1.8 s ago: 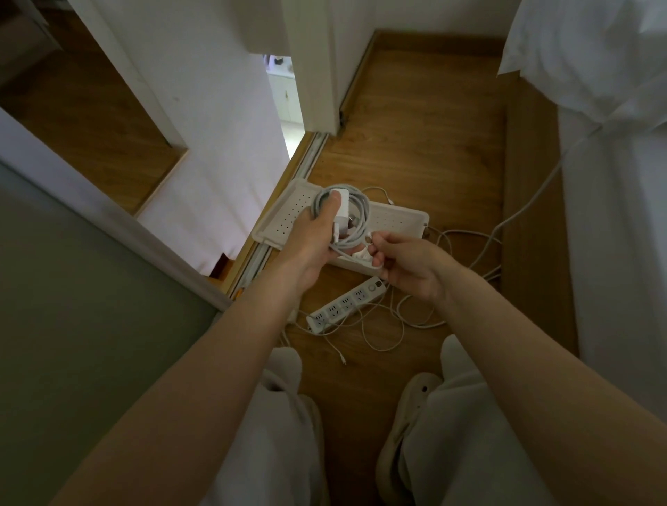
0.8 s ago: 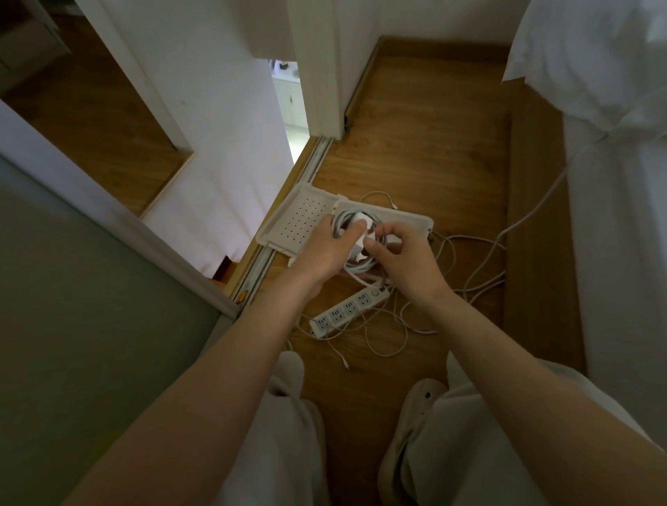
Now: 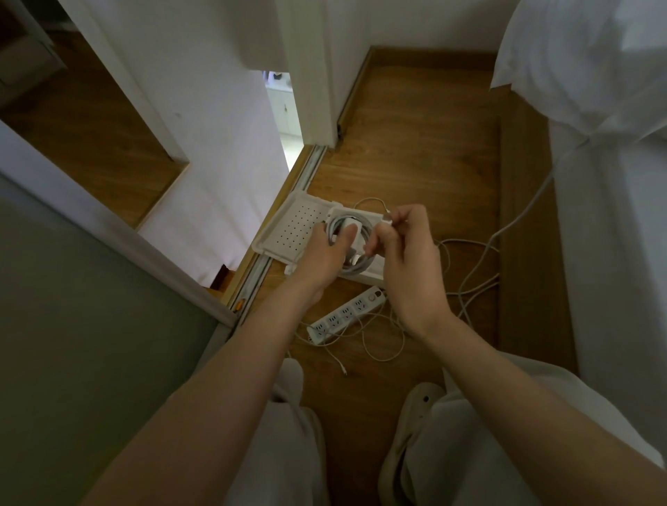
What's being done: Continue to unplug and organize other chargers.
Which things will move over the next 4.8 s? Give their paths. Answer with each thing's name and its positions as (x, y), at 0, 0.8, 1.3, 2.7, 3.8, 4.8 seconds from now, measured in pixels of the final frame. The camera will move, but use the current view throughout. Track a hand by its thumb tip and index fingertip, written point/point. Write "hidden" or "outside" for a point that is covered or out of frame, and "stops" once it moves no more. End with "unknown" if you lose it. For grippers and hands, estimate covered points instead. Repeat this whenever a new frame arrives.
white charger with coiled grey cable: (352, 241) (370, 232) (370, 226) (374, 230) (371, 228) (382, 217)
left hand: (359, 221)/(351, 224) (368, 216)/(369, 216) (364, 208)/(375, 207) (362, 208)/(364, 215) (363, 208)/(365, 211) (373, 204)/(373, 210)
right hand: (383, 220)/(378, 220) (409, 244)/(399, 236) (394, 238)/(381, 238) (405, 229)/(374, 226) (392, 236)/(375, 226) (386, 216)/(401, 202)

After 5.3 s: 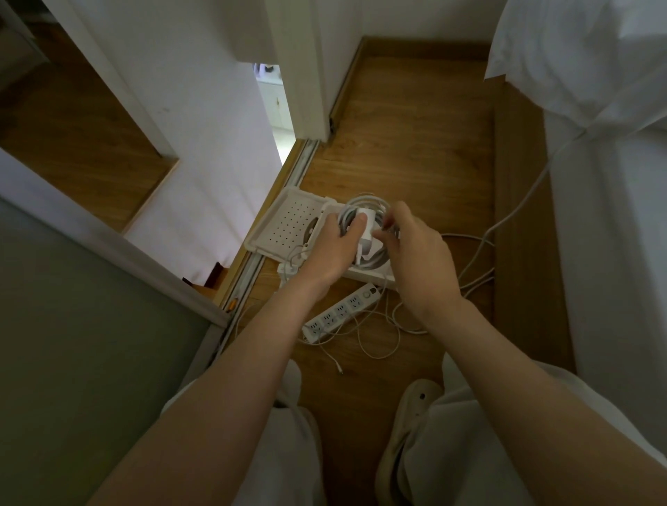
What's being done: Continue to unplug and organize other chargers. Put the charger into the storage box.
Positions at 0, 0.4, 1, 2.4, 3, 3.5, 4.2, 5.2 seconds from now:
white charger with coiled grey cable: (366, 230) (348, 246) (346, 236) (380, 248) (371, 243) (366, 253) (390, 236) (380, 258)
left hand: (365, 211)/(364, 218) (335, 211)/(350, 227) (325, 212)/(342, 220) (381, 217)/(385, 216) (385, 230)/(381, 217) (368, 230)/(366, 229) (335, 269)/(340, 261) (345, 287)/(352, 270)
right hand: (378, 223)/(381, 223) (362, 244)/(359, 231) (378, 218)/(372, 219) (419, 210)/(408, 217) (387, 232)/(384, 217) (371, 233)/(370, 247) (395, 231)/(400, 239) (389, 242)/(386, 234)

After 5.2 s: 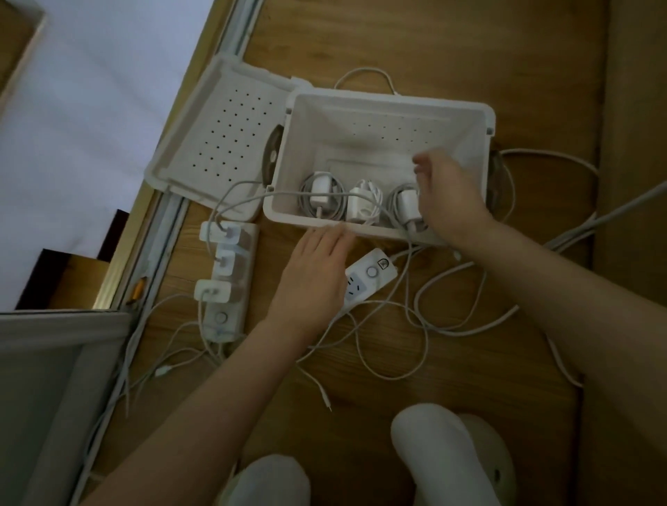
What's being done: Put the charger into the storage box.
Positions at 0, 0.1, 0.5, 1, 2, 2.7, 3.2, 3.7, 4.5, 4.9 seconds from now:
large white charger with white cable: (213, 291) (213, 291) (213, 291) (214, 291) (217, 291) (232, 259) (214, 229) (125, 238) hidden hidden
left hand: (334, 270)/(347, 235) (318, 291)/(327, 260) (199, 313)/(183, 281) (236, 336)/(216, 295) (244, 327)/(227, 300) (236, 345)/(219, 301) (186, 221)/(251, 230) unknown
right hand: (422, 176)/(415, 157) (396, 167)/(389, 149) (313, 308)/(269, 282) (220, 299)/(196, 290) (209, 298)/(195, 277) (231, 272)/(197, 248) (221, 267)/(141, 203) unknown

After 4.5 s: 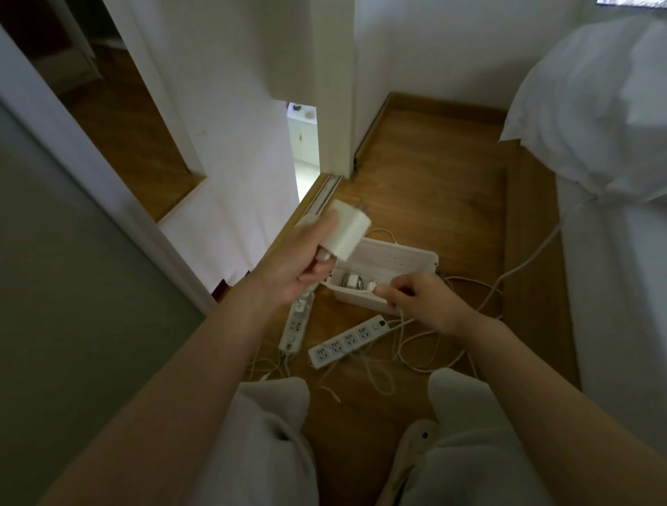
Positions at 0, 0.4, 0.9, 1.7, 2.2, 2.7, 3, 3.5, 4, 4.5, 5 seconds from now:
large white charger with white cable: (344, 231) (347, 294) (349, 265) (337, 260) (321, 299) (312, 263) (307, 249) (324, 260) (325, 300) (344, 291) (345, 281)
left hand: (337, 214)/(352, 232) (360, 281)/(358, 278) (358, 262)/(345, 258) (330, 236)/(352, 250) (333, 287)/(326, 284) (307, 244)/(298, 249) (301, 231)/(315, 245) (325, 244)/(341, 258) (337, 275)/(337, 283) (350, 259)/(341, 264) (345, 250)/(331, 258)
right hand: (373, 286)/(388, 312) (386, 269)/(398, 280) (380, 269)/(370, 277) (356, 301)/(360, 320) (376, 276)/(375, 290) (328, 304)/(324, 310) (321, 321)/(307, 316) (351, 306)/(361, 323) (355, 315)/(358, 329) (377, 339)/(380, 351) (411, 264)/(399, 307)

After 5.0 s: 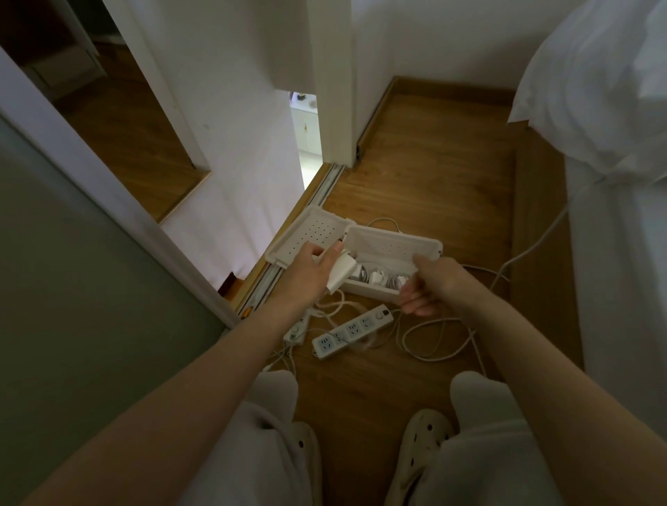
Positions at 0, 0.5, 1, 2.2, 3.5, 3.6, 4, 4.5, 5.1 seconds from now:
large white charger with white cable: (341, 271) (346, 244) (348, 276) (331, 241) (348, 308) (349, 308) (356, 290) (357, 261) (338, 259)
left hand: (339, 239)/(327, 248) (328, 218)/(336, 228) (352, 245)/(360, 261) (322, 228)/(339, 233) (350, 280)/(346, 284) (348, 277)/(346, 289) (364, 255)/(350, 242) (377, 249)/(356, 253) (349, 254)/(337, 250)
right hand: (406, 253)/(393, 296) (323, 302)/(332, 277) (368, 294)/(370, 310) (338, 312)/(325, 312) (347, 296)/(340, 273) (349, 292)/(342, 276) (368, 276)/(368, 278) (375, 261)/(374, 289) (393, 252)/(393, 257)

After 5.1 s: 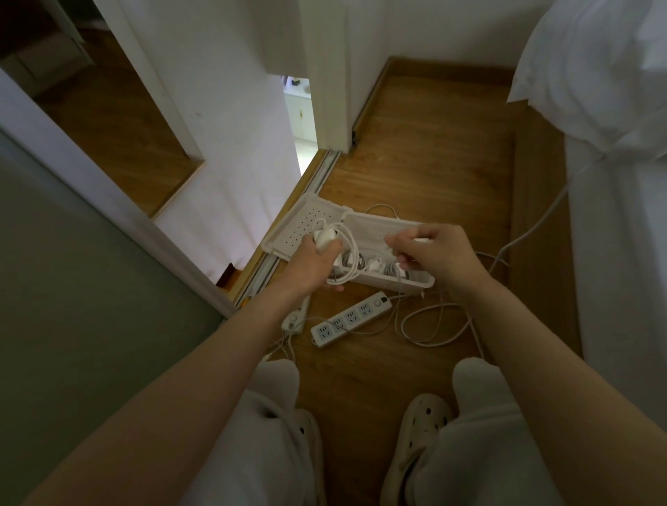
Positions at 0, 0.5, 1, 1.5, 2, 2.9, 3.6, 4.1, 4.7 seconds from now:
large white charger with white cable: (331, 246) (342, 252) (345, 254) (348, 259) (348, 266) (349, 248) (359, 253) (360, 253) (356, 261)
left hand: (343, 241)/(331, 237) (349, 246)/(341, 246) (351, 241)/(346, 244) (341, 233)/(355, 251) (349, 240)/(364, 259) (338, 221)/(357, 238) (351, 217)/(374, 242) (348, 218)/(368, 242) (347, 224)/(358, 239)
right hand: (386, 238)/(387, 243) (392, 247)/(375, 252) (374, 262)/(364, 265) (373, 257)/(372, 244) (355, 263)/(354, 253) (408, 212)/(389, 205) (381, 257)/(372, 259) (382, 256)/(379, 245) (367, 249)/(358, 241)

